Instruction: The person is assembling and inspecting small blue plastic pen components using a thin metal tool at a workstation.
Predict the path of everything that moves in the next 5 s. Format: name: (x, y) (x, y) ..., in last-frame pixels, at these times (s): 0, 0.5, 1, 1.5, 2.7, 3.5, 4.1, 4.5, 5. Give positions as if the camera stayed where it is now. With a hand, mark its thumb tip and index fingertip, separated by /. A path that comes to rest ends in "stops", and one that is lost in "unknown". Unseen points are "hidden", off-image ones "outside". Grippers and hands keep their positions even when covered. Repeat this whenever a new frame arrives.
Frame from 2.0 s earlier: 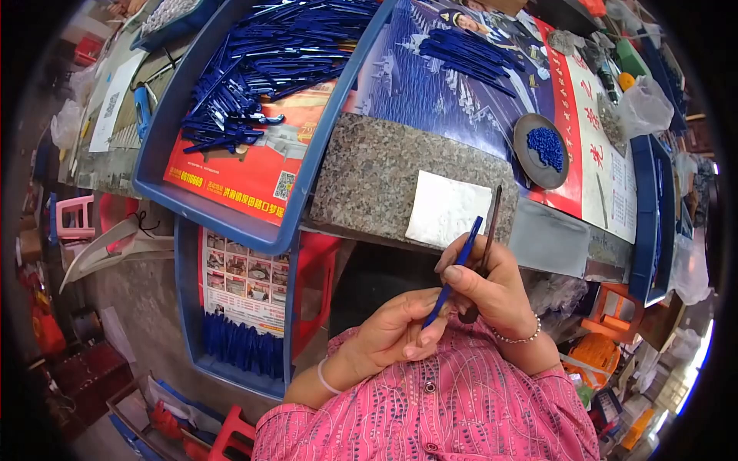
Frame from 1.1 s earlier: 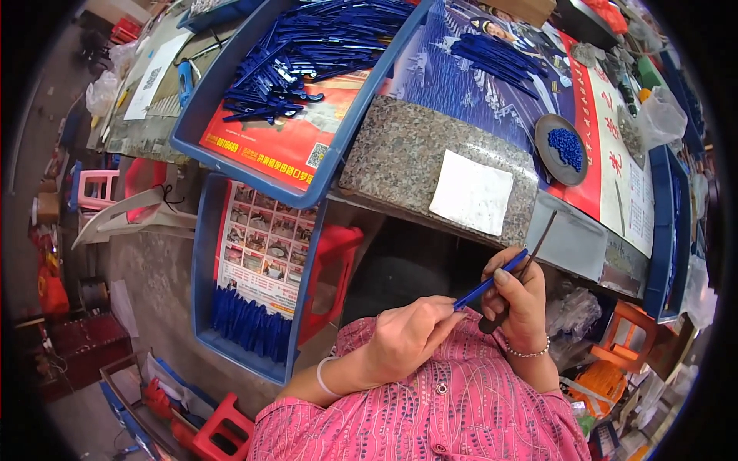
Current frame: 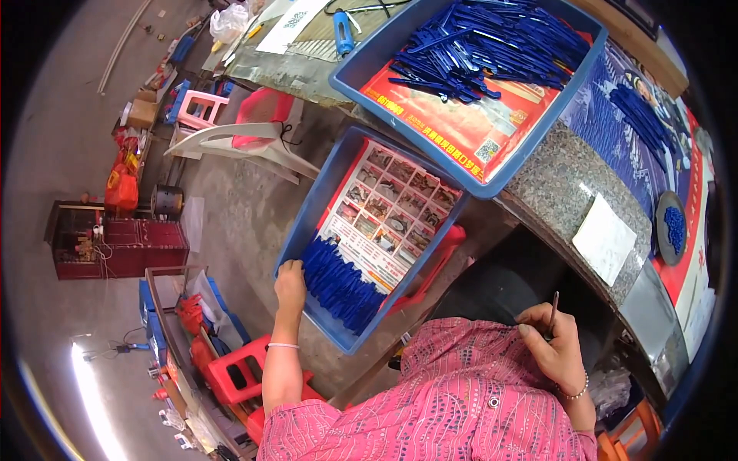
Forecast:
thin metal file with dark handle: (552, 315) (527, 326) (517, 332) (513, 335) (510, 332) (501, 330) (499, 329) (508, 328) (522, 327)
left hand: (302, 270)/(300, 263) (329, 252)/(337, 236) (328, 258)/(337, 242) (354, 262)/(364, 246) (323, 250)/(332, 233) (325, 257)/(337, 239) (317, 263)/(326, 246) (305, 260)/(312, 239) (293, 298)/(306, 280)
right hand: (523, 328)/(525, 322) (516, 342)/(519, 330) (510, 340)/(511, 329) stops

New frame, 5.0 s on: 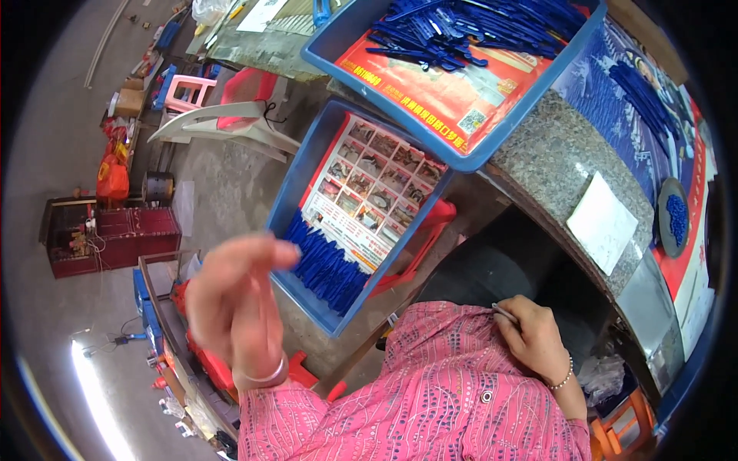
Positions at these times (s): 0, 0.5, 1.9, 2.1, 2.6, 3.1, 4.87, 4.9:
thin metal file with dark handle: (506, 313) (531, 319) (553, 323) (550, 324) (624, 342) (638, 356) (693, 302) (692, 303)
long blue plastic pen part: hidden hidden hidden (629, 121) (635, 209) (606, 336) (595, 300) (596, 300)
right hand: (500, 319)/(500, 311) (528, 328)/(528, 316) (551, 338)/(552, 326) (548, 339)/(547, 327) (605, 331)/(604, 322) (614, 339)/(621, 332) (682, 289)/(688, 285) (678, 293)/(685, 288)

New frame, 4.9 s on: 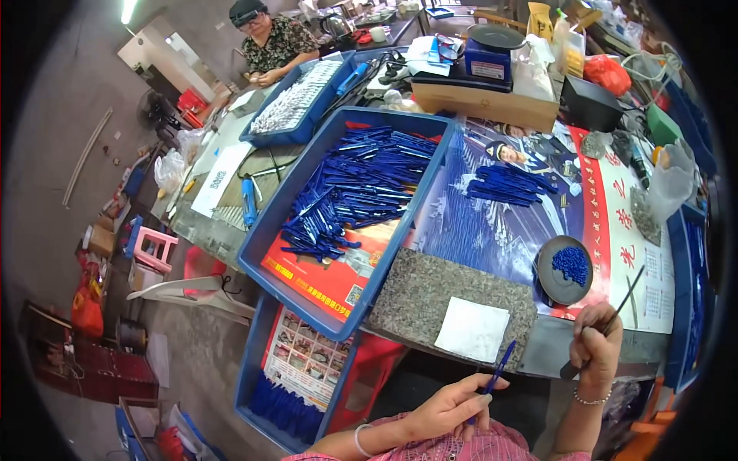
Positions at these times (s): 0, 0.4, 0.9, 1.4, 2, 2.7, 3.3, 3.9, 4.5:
thin metal file with dark handle: (608, 324) (568, 348) (551, 367) (540, 367) (548, 367) (549, 380) (546, 381) (543, 376) (549, 371)
long blue plastic pen part: (494, 379) (489, 384) (484, 387) (485, 384) (496, 387) (501, 392) (499, 392) (491, 390) (491, 387)
tiny blue plastic insert: hidden hidden (533, 384) (530, 380) (528, 389) (532, 400) (531, 399) (531, 395) (543, 392)
left hand: (484, 398)/(502, 381) (480, 403)/(496, 395) (480, 403)/(484, 401) (478, 402)/(486, 401) (486, 403)/(496, 402) (492, 411)/(501, 408) (488, 412)/(497, 408) (483, 410)/(491, 405) (484, 406)/(491, 402)
right hand: (586, 328)/(592, 320) (546, 367)/(542, 363) (541, 380)/(536, 377) (540, 376)/(535, 374) (536, 385)/(533, 382) (540, 396)/(536, 393) (538, 397)/(534, 395) (538, 393)/(534, 383) (548, 392)/(541, 378)

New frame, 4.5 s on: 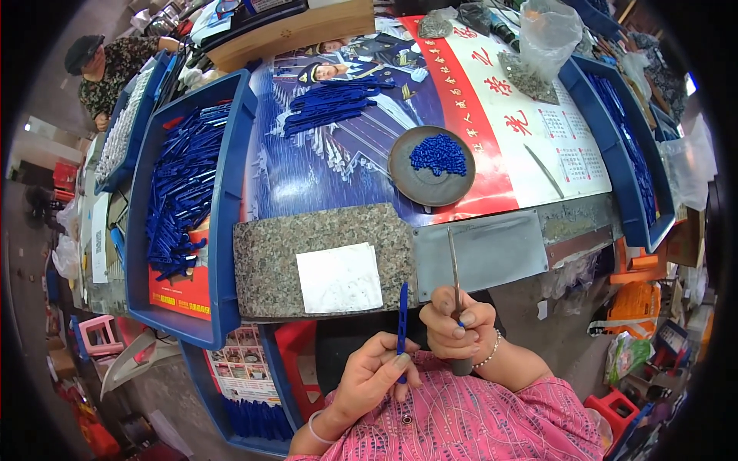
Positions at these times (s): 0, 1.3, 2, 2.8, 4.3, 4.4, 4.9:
thin metal file with dark handle: (457, 296) (469, 300) (470, 298) (466, 297) (449, 343) (445, 348) (444, 355)
long blue plastic pen part: (401, 332) (403, 335) (410, 333) (411, 330) (413, 304) (415, 306) (428, 311)
left hand: (402, 357)/(412, 348) (407, 357)/(416, 351) (409, 359)/(419, 348) (410, 357)/(419, 347) (404, 352)/(401, 330) (403, 351)/(397, 328) (409, 357)/(403, 334)
right hand: (469, 320)/(449, 309) (467, 320)/(454, 320) (473, 316)/(469, 316) (472, 319)/(464, 306) (413, 345)/(416, 327) (413, 346)/(414, 328) (420, 352)/(424, 344)

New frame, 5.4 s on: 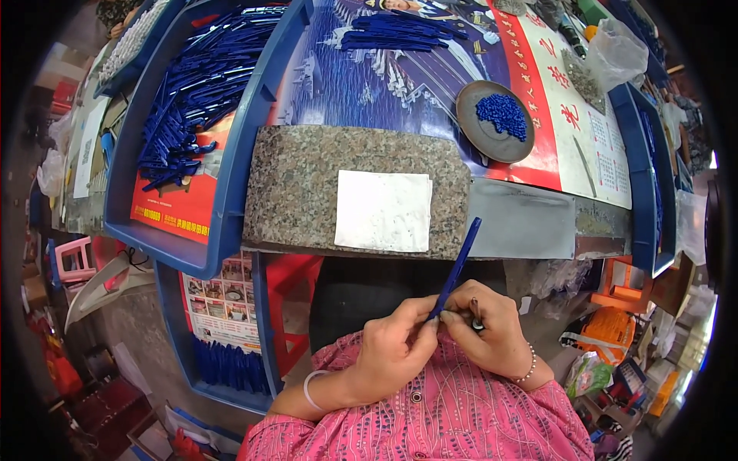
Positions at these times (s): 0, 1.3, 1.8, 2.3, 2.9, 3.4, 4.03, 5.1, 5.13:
thin metal file with dark handle: (476, 315) (498, 273) (497, 281) (470, 224) (450, 263) (461, 234) (459, 245) (433, 298) (423, 294)
long blue plastic pen part: (457, 270) (470, 284) (470, 288) (398, 219) (401, 214) (404, 214) (430, 282) (255, 355) (248, 356)
left hand: (430, 322)/(436, 301) (448, 331)/(446, 309) (451, 325)/(443, 314) (396, 280)/(416, 272) (400, 272)/(416, 278) (402, 271)/(416, 284) (404, 322)/(426, 339) (261, 366)/(259, 362) (248, 370)/(246, 367)
right hand: (451, 315)/(454, 311) (465, 288)/(460, 279) (454, 300)/(455, 289) (445, 221)/(434, 228) (424, 270)/(422, 256) (415, 234)/(414, 229) (419, 275)/(419, 282) (402, 334)/(403, 321) (397, 335)/(398, 322)

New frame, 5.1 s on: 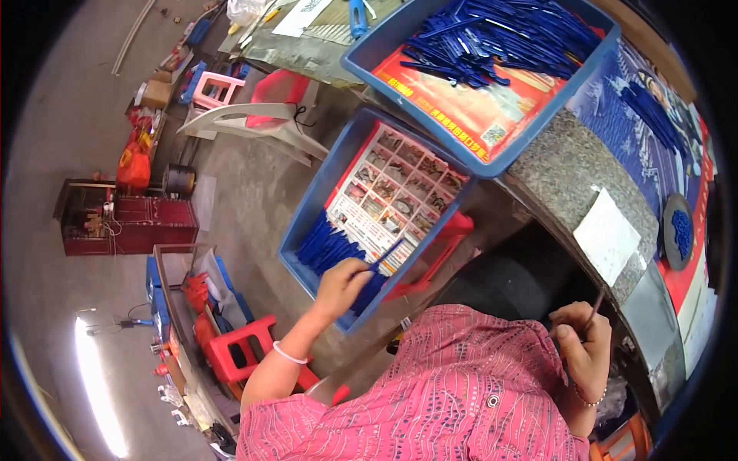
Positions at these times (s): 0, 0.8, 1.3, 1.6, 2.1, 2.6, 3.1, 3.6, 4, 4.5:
thin metal file with dark handle: (594, 311) (522, 328) (570, 348) (569, 342) (557, 340) (548, 347) (591, 335) (630, 353) stops
long blue plastic pen part: hidden hidden hidden hidden hidden (645, 95) (628, 280) (609, 332) (611, 339) (611, 338)
left hand: (368, 274)/(366, 270) (459, 276)/(472, 261) (635, 116)/(633, 112) (631, 112)/(634, 106) (629, 112)/(632, 108) (638, 118)/(645, 114) (609, 310)/(619, 292) (582, 357)/(589, 339) stops
right hand: (558, 329)/(557, 322) (522, 347)/(521, 327) (562, 364)/(561, 339) (564, 357)/(563, 339) (553, 354)/(551, 336) (543, 361)/(547, 341) (574, 354)/(574, 344) (614, 347)/(615, 331) stops

